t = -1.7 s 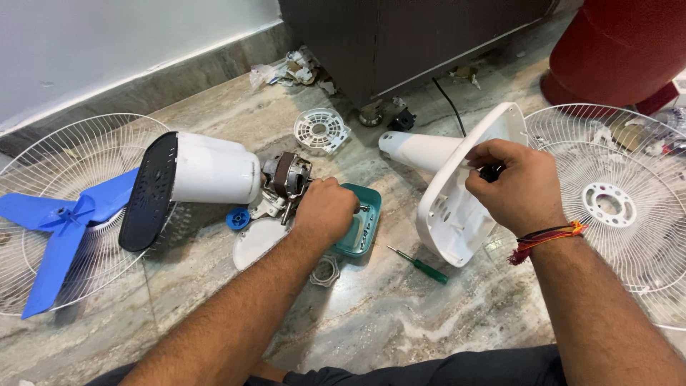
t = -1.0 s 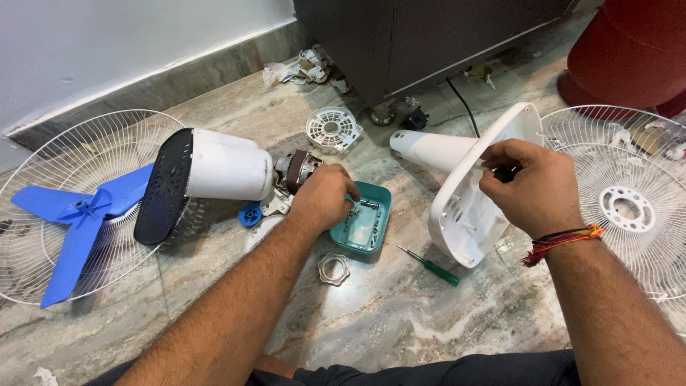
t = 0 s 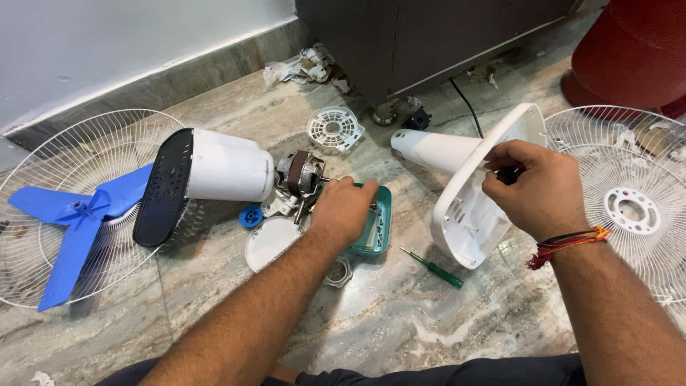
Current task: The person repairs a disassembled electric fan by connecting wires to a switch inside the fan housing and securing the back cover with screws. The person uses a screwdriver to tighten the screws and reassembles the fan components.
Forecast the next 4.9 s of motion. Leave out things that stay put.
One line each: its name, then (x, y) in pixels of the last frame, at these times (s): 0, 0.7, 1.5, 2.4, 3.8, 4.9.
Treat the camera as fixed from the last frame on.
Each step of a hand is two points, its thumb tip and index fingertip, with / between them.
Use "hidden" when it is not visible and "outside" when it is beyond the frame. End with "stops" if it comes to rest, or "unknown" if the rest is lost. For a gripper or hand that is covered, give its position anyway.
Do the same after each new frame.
white plastic fan base: (478, 186) (478, 186) (478, 186) (483, 186) (456, 208) (451, 203)
small black wired fan component: (507, 175) (505, 176) (503, 176) (512, 175) (455, 193) (460, 178)
left hand: (360, 208)/(370, 196) (355, 209)/(369, 193) (358, 196)/(357, 197) (380, 177)/(371, 174) (391, 178)/(406, 205) (349, 152)/(375, 144)
right hand: (488, 176)/(490, 158) (486, 178)/(489, 160) (483, 179)/(485, 161) (493, 175)/(494, 150) (442, 216)/(447, 180) (461, 202)/(464, 168)

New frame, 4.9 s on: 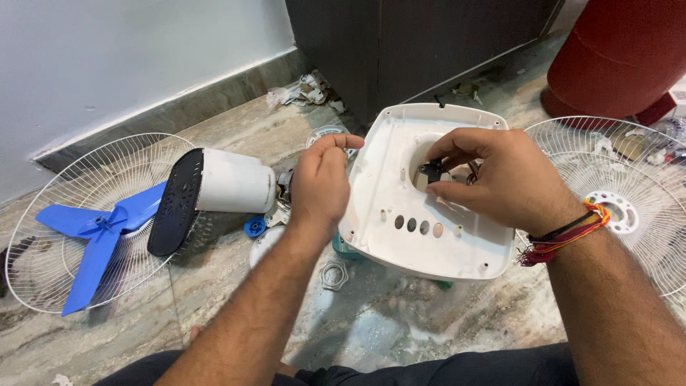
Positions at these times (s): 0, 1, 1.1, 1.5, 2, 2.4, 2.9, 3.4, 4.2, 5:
white plastic fan base: (424, 193) (426, 190) (427, 189) (425, 189) (425, 190) (421, 191) (431, 198) (430, 201) (431, 204) (435, 206)
small black wired fan component: (431, 172) (432, 169) (433, 168) (431, 170) (430, 170) (419, 170) (407, 169) (411, 173) stops
left hand: (336, 154)/(359, 147) (362, 141)/(369, 136) (363, 143)/(373, 132) (380, 149)/(375, 148) (385, 149)/(388, 145) (393, 156)/(395, 152) (398, 160)/(398, 156) (401, 168)/(398, 164) (409, 172)/(397, 177) (399, 151)/(396, 169)
right hand: (432, 192)/(434, 163) (433, 190)/(428, 152) (433, 191)/(428, 153) (431, 191)/(427, 153) (431, 190)/(421, 148) (417, 190)/(415, 149) (408, 189)/(412, 149) (413, 195)/(412, 152) (410, 199)/(405, 166) (409, 190)/(413, 141)

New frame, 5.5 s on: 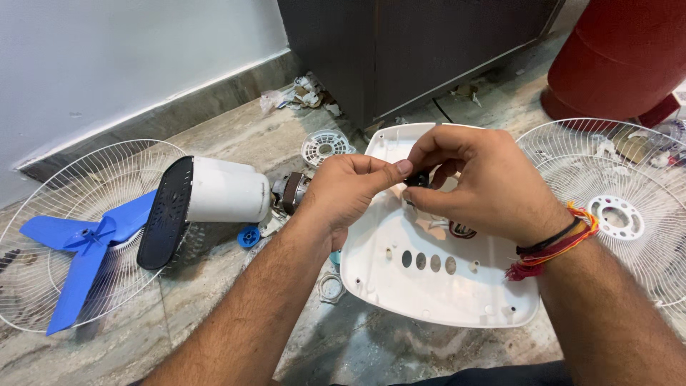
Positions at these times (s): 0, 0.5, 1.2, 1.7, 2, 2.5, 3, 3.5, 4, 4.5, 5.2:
white plastic fan base: (439, 224) (438, 225) (458, 226) (453, 224) (451, 226) (449, 223) (450, 221) (450, 221) (451, 220) (449, 220) (454, 219)
small black wired fan component: (418, 179) (419, 185) (419, 194) (421, 199) (420, 202) (425, 207) (424, 204) (424, 208) (425, 208) (419, 206) (428, 208)
small metal screw: (409, 175) (408, 174) (424, 205) (424, 207) (425, 210) (425, 188) (419, 190) (414, 198) (414, 196) (413, 197) hidden
left hand: (404, 164)/(401, 184) (404, 169)/(402, 183) (414, 224)/(418, 184) (417, 215)/(412, 197) (416, 216)/(412, 200) (415, 216)/(408, 200) (413, 216)/(406, 199) (413, 215)/(407, 200) (413, 214)/(407, 200) (412, 209)/(410, 199) (416, 212)/(413, 198)
right hand: (407, 195)/(414, 170) (414, 183)/(412, 173) (429, 216)/(423, 205) (430, 218)/(419, 203) (430, 221)/(421, 206) (430, 194)/(437, 192) (427, 190)/(420, 183) (421, 203)/(419, 192) (422, 205)/(419, 193) (419, 208)/(419, 197) (422, 198)/(416, 192)

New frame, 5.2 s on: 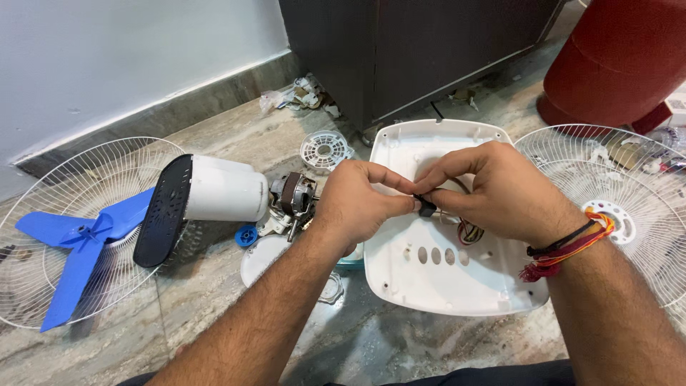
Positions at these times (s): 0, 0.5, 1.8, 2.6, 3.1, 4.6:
left hand: (415, 210)/(412, 197) (415, 213)/(411, 197) (421, 211)/(422, 203) (420, 213)/(422, 204) (418, 212)/(420, 206) (425, 195)/(420, 198)
right hand: (422, 196)/(415, 190) (421, 201)/(417, 190) (442, 201)/(449, 187) (433, 202)/(449, 194) (432, 198)/(446, 194) (427, 192)/(444, 187)

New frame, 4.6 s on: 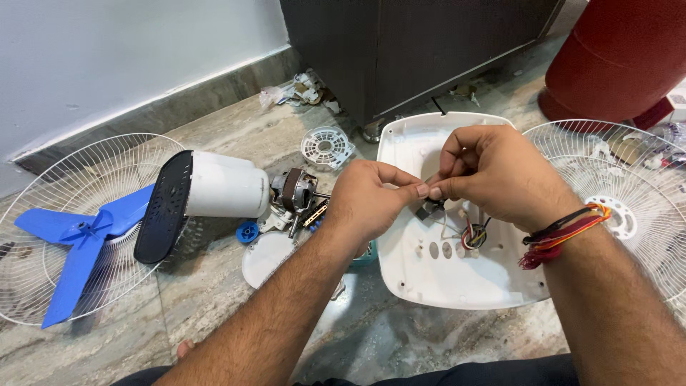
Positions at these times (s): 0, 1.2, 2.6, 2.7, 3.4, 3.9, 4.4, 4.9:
white plastic fan base: (461, 210) (449, 184) (443, 192) (443, 192) (445, 192) (449, 197) (457, 202) (457, 202)
small black wired fan component: (430, 206) (416, 182) (428, 190) (427, 190) (429, 190) (432, 192) (437, 196) (436, 196)
green screwdriver: hidden hidden (460, 134) (459, 134) (463, 134) (450, 137) (443, 154) (449, 157)
left hand: (429, 191)/(424, 194) (406, 170)/(403, 174) (417, 176)/(419, 176) (418, 174)/(420, 175) (417, 175)/(420, 177) (420, 180)/(424, 177) (423, 192)/(430, 181) (424, 188)/(430, 177)
right hand: (430, 188)/(448, 183) (427, 277)/(420, 247) (453, 131)/(459, 122) (452, 131)/(458, 122) (455, 130)/(464, 120) (436, 139)/(442, 102) (446, 137)/(428, 120) (453, 136)/(433, 131)

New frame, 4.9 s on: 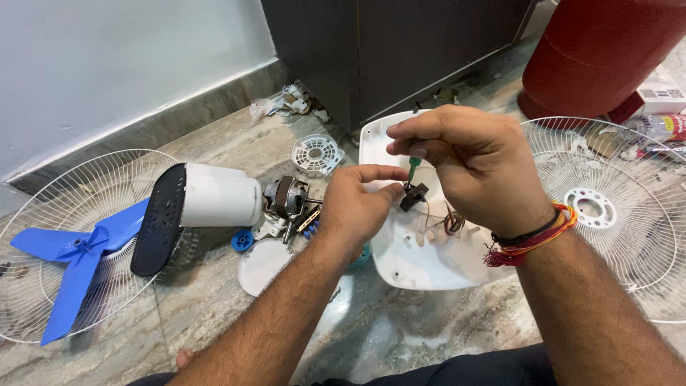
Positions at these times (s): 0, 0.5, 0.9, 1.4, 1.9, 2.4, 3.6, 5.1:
white plastic fan base: (433, 200) (426, 197) (427, 202) (433, 206) (426, 202) (422, 211) (440, 224) (416, 222)
small black wired fan component: (414, 196) (408, 195) (407, 201) (412, 202) (401, 198) (406, 209) (425, 223) (407, 227)
green screwdriver: (415, 160) (414, 153) (405, 153) (410, 167) (435, 168) (426, 203) (445, 233) (421, 230)
left hand: (402, 190)/(407, 179) (398, 188)/(403, 177) (409, 186)/(410, 183) (388, 193)/(406, 175) (370, 190)/(396, 164) (373, 182)/(365, 158) (407, 186)/(399, 196) (404, 216)/(394, 205)
right hand: (418, 140)/(398, 137) (397, 155)/(401, 137) (397, 150)/(387, 134) (415, 154)/(384, 146) (419, 175)/(424, 160) (462, 222)/(458, 214) (451, 235)/(458, 245) (424, 233)/(429, 243)

